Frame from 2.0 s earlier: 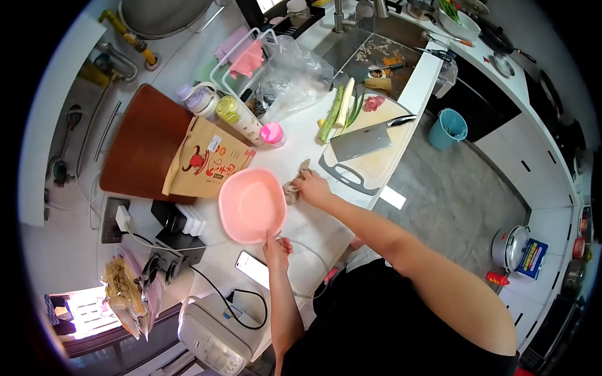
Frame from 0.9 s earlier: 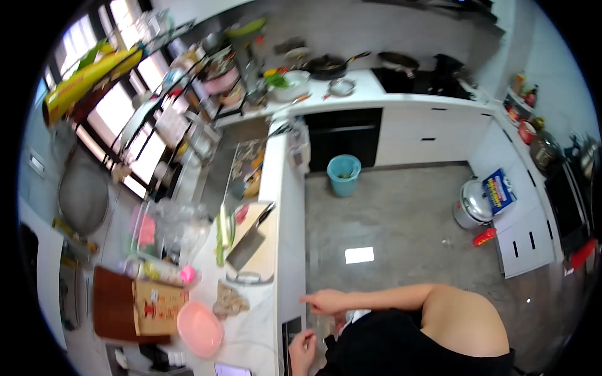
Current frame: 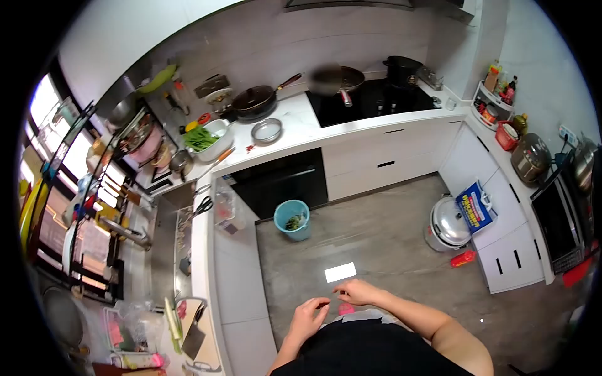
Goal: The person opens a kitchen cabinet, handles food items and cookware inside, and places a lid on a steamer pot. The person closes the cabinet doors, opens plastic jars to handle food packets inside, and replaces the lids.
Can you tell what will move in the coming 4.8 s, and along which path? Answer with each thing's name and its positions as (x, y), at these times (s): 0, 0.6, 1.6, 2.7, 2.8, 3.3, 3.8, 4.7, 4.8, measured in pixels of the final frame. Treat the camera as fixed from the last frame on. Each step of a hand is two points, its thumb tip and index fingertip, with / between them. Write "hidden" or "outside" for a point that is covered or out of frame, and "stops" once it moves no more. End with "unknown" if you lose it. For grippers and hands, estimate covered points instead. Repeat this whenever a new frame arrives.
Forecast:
left hand: (327, 306)/(327, 301) (325, 192)/(327, 190) (417, 127)/(417, 128) (448, 144)/(447, 146) (447, 148)/(447, 151) (451, 157)/(451, 160) (482, 136)/(484, 137) (488, 159)/(493, 157) (487, 159)/(492, 157)
right hand: (342, 297)/(336, 292) (341, 204)/(340, 200) (422, 147)/(421, 147) (481, 150)/(485, 145) (481, 152)/(484, 147) (478, 149)/(485, 147) (475, 148)/(482, 146) (483, 201)/(487, 191) (483, 202)/(486, 192)

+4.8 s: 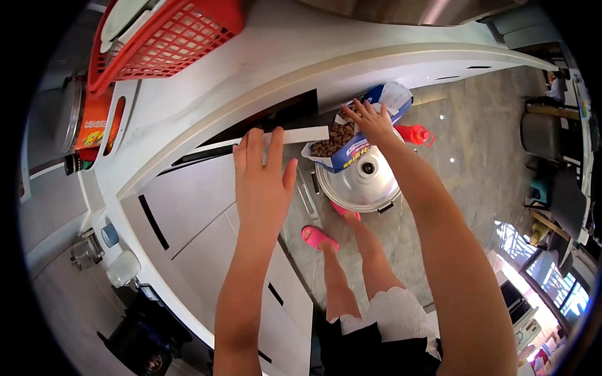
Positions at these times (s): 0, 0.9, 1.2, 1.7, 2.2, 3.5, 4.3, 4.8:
white cabinet door: (249, 144) (249, 163) (244, 188) (217, 206) (233, 226) stops
white cabinet door: (372, 73) (372, 73) (372, 73) (372, 73) (372, 73) (384, 113) (374, 120) (375, 118)
blue tote bag of peanuts: (356, 133) (368, 137) (364, 138) (364, 139) (379, 160) (374, 160) stops
left hand: (291, 161)/(282, 132) (295, 206)/(280, 184) (295, 243)/(275, 229) (254, 286)/(237, 265) (305, 251)/(297, 233) (365, 208)/(362, 200) (390, 225)/(389, 228) (380, 219)/(382, 220)
right hand: (364, 123)/(342, 105) (389, 148)/(373, 131) (389, 149)/(377, 139) (392, 151)/(380, 138) (383, 196)/(370, 187) (352, 173)/(341, 149) (353, 168)/(350, 154) (354, 161)/(343, 148)

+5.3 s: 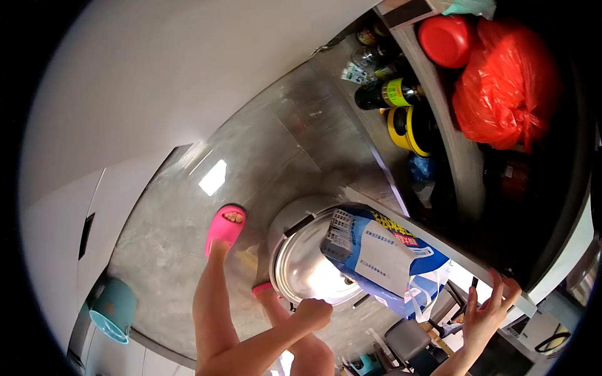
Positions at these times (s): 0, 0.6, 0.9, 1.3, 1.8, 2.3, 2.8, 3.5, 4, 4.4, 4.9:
white cabinet door: (437, 243) (442, 246) (453, 248) (445, 243) (445, 248) (445, 248) (447, 252) (461, 263) (492, 267) (523, 265) (515, 272)
knotted red plastic bag: (506, 85) (506, 85) (506, 85) (518, 96) (537, 117) (539, 119) (523, 105) (503, 113) (483, 64) (467, 29) (438, 21)
left hand: (323, 317)/(319, 317) (333, 316)/(324, 316) (406, 226)/(401, 223) (505, 148)/(506, 98) (517, 184)/(540, 154) (508, 186)/(536, 166) (503, 147)/(503, 82) (499, 133)/(490, 94) (437, 81)/(465, 83) (421, 42)/(451, 49) (387, 38)/(416, 40)
right hand: (474, 289)/(493, 271) (477, 286)/(496, 271) (475, 290)/(499, 273) (480, 274)/(501, 265) (483, 282)/(504, 273) (486, 281)/(505, 273) (484, 280)/(503, 274) (483, 275)/(506, 274) (487, 279)/(508, 279) stops

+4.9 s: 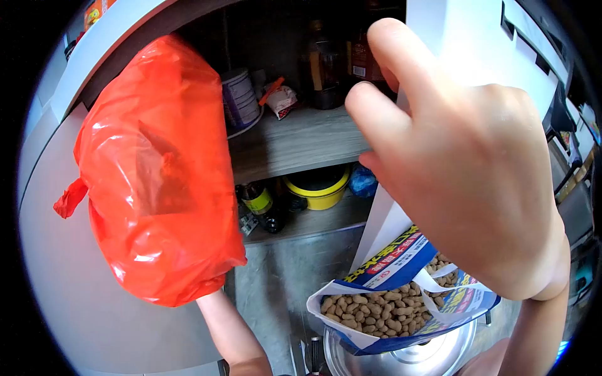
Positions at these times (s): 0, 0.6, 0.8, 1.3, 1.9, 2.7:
white cabinet door: (451, 56) (451, 46) (457, 39) (363, 221) (370, 214) (383, 221)
knotted red plastic bag: (158, 174) (163, 167) (206, 134) (251, 86) (237, 89) (222, 93)
left hand: (139, 237)/(150, 211) (143, 231)/(157, 206) (154, 203)/(172, 175) (258, 99)/(220, 103) (264, 137)/(275, 103) (243, 154)/(225, 107)
right hand: (421, 143)/(397, 88) (421, 137)/(395, 80) (416, 136)/(388, 79) (418, 123)/(381, 68) (409, 147)/(385, 88) (424, 142)/(401, 93)

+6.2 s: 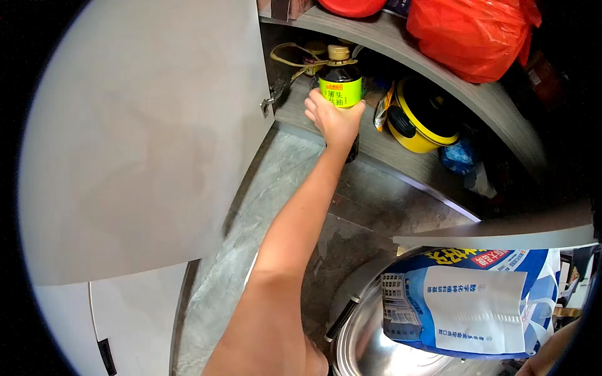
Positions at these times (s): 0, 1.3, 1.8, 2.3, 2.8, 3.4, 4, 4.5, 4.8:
white cabinet door: (499, 232) (518, 229) (535, 234) (559, 202) (565, 226) (514, 207) stops
blue tote bag of peanuts: (466, 303) (466, 303) (466, 303) (468, 272) (475, 250) (436, 273) (391, 239) (402, 242) (401, 243)
soy sauce bottle with green label: (340, 99) (379, 93) (376, 103) stops
domed steel steamer lid: (386, 346) (386, 346) (386, 346) (386, 346) (386, 346) (386, 346) (413, 303) (393, 292) (381, 291)
left hand: (358, 104)/(321, 90) (399, 116)/(379, 89) (436, 171)/(440, 165) (427, 160)/(433, 158) (459, 165)/(464, 164) (466, 253)/(469, 255) (406, 226)/(410, 196) (410, 241)/(408, 199) (396, 228)/(399, 222)

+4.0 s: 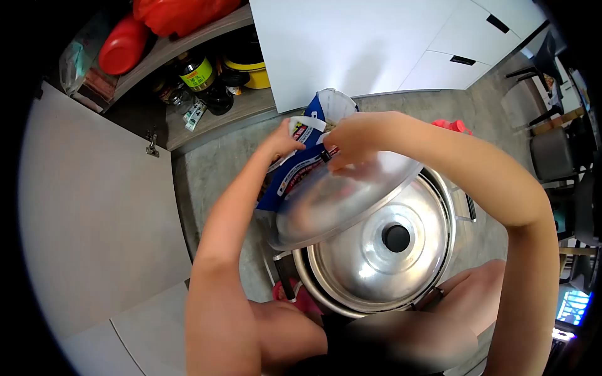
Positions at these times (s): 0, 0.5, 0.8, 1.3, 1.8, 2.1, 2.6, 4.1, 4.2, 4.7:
blue tote bag of peanuts: (301, 160) (290, 155) (298, 156) (289, 149) (284, 142) (281, 137) (317, 121) (441, 113) stops
domed steel steamer lid: (343, 196) (335, 199) (331, 205) (338, 212) (382, 232) (358, 227) (347, 230) stops
red bottle with loop handle: (451, 127) (451, 127) (451, 127) (451, 127) (451, 127) (451, 127) (451, 127) (417, 144) (419, 141) (446, 132)
left hand: (303, 141)/(291, 117) (292, 150)/(277, 122) (285, 149)/(287, 143) (270, 132)/(275, 122) (264, 110)/(264, 96) (267, 111)/(270, 101) (264, 128)/(279, 99) (281, 139)/(289, 132) (279, 140)/(286, 133) (269, 144)/(269, 140)
right hand: (335, 170)/(339, 156) (314, 172)/(328, 163) (317, 169)/(321, 156) (314, 171)/(322, 160) (399, 256)/(408, 231) (374, 231)/(382, 190) (339, 68)/(345, 61) (445, 128)/(445, 138) (451, 121)/(452, 128) (477, 115)/(475, 126)

